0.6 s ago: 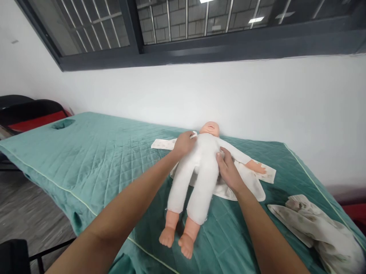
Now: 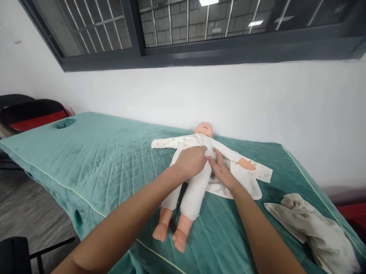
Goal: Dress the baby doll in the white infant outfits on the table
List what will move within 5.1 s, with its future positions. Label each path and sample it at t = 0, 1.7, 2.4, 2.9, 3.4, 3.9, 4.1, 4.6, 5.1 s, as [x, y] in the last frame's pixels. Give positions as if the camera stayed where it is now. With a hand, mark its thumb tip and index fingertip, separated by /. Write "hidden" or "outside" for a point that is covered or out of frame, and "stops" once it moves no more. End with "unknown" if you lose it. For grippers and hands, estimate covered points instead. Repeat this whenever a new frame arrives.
white patterned infant shirt: [200, 156] [211, 168] [214, 162] [216, 157] [203, 156] [204, 155] [203, 152] [198, 153] [190, 154]
left hand: [207, 156]/[206, 152] [232, 155]/[237, 151] [231, 157]/[230, 156] [231, 156]/[229, 155] [212, 137]/[211, 140] [212, 144]/[211, 146] [204, 132]/[202, 136] [200, 135]/[200, 132] [175, 159]/[178, 155]
right hand: [210, 156]/[214, 148] [255, 160]/[257, 160] unknown

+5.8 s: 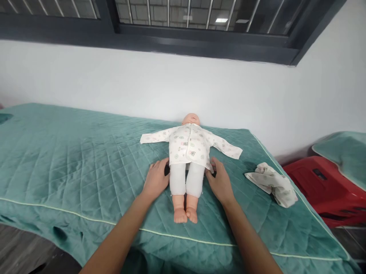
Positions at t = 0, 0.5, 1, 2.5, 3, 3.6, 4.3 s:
left hand: [170, 169]/[172, 160] [168, 169]/[171, 164] [166, 163]/[168, 162] [145, 134]/[148, 131] [142, 134]/[143, 133] [137, 139]/[134, 136] [178, 136]/[184, 137]

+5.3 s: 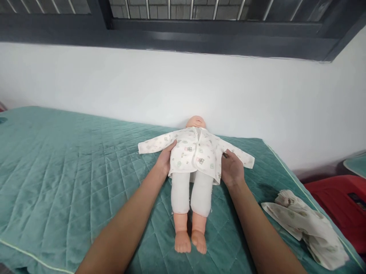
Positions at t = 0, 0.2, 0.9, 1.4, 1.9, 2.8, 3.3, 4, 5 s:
white patterned infant shirt: [196, 151] [198, 153] [197, 151] [190, 151] [186, 162] [202, 192] hidden hidden hidden
white patterned infant pants: [308, 226] [308, 226] [308, 226] [308, 226] [308, 226] [308, 226] [308, 226] [308, 226] [310, 236]
left hand: [179, 141]/[186, 142] [168, 137]/[175, 137] unknown
right hand: [225, 150]/[220, 146] [229, 151]/[228, 149] [253, 155]/[254, 150] [198, 174]/[199, 155] [208, 167]/[208, 165] [224, 184]/[225, 175] [216, 178]/[212, 172] [236, 173]/[237, 183] [285, 209]/[290, 206]

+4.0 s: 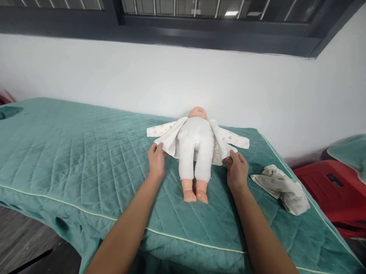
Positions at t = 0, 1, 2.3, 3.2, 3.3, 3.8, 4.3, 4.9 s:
white patterned infant pants: [283, 188] [285, 194] hidden hidden hidden hidden hidden outside
left hand: [164, 142]/[163, 147] [170, 161]/[164, 167] unknown
right hand: [231, 149]/[232, 158] [268, 177]/[273, 174] unknown

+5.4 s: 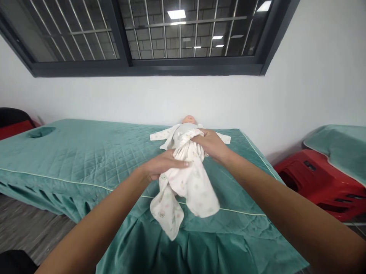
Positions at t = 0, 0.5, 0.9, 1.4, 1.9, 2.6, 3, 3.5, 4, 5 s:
baby doll: [188, 128] [188, 128] [188, 128] [188, 128] [187, 142] [188, 138] stops
white patterned infant pants: [184, 179] [178, 176] [183, 168] [181, 180] [181, 186] [184, 176] [183, 163] [182, 161] [178, 159] [179, 157]
left hand: [190, 160]/[193, 153] [184, 152]/[188, 149] [180, 148]/[186, 144] [191, 160]/[191, 162] [192, 169]/[192, 170] [195, 156]/[195, 155] [194, 144]/[193, 143] [187, 141]/[188, 140] [184, 141]/[187, 143] [182, 141]/[181, 143]
right hand: [186, 138]/[187, 140] [184, 167]/[177, 159] [191, 144]/[186, 140] [192, 165]/[190, 165] [195, 169]/[193, 171] [200, 162]/[199, 158] [200, 152]/[198, 151] [197, 149]/[200, 147] [181, 144]/[184, 142] [187, 141]/[190, 141]

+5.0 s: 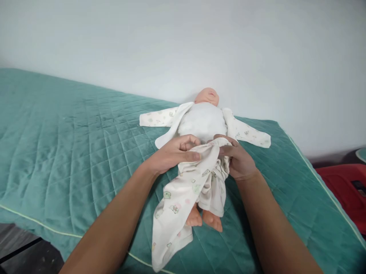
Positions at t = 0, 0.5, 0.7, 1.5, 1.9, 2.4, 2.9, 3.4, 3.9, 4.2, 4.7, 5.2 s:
white patterned infant pants: [192, 186] [189, 182] [189, 181] [193, 185] [188, 184] [203, 184] [194, 183] [199, 179] [199, 188] [204, 201] [214, 222] [200, 222]
left hand: [203, 153]/[197, 151] [200, 142]/[198, 146] [197, 137]/[194, 143] [203, 165]/[200, 161] [194, 141]/[190, 150] [198, 175]/[202, 162] [195, 152]/[196, 148] [203, 172]/[206, 160] [197, 164]/[200, 161] [204, 181]/[205, 175] [215, 242]/[207, 209] [183, 238]/[182, 218]
right hand: [213, 150]/[217, 150] [215, 150]/[211, 144] [212, 149]/[209, 144] [203, 149]/[202, 147] [197, 162]/[192, 154] [204, 148]/[199, 140] [199, 173]/[193, 162] [206, 160]/[204, 150] [197, 169]/[194, 158] [198, 181]/[195, 170] [199, 187]/[195, 184] [194, 195]/[193, 186]

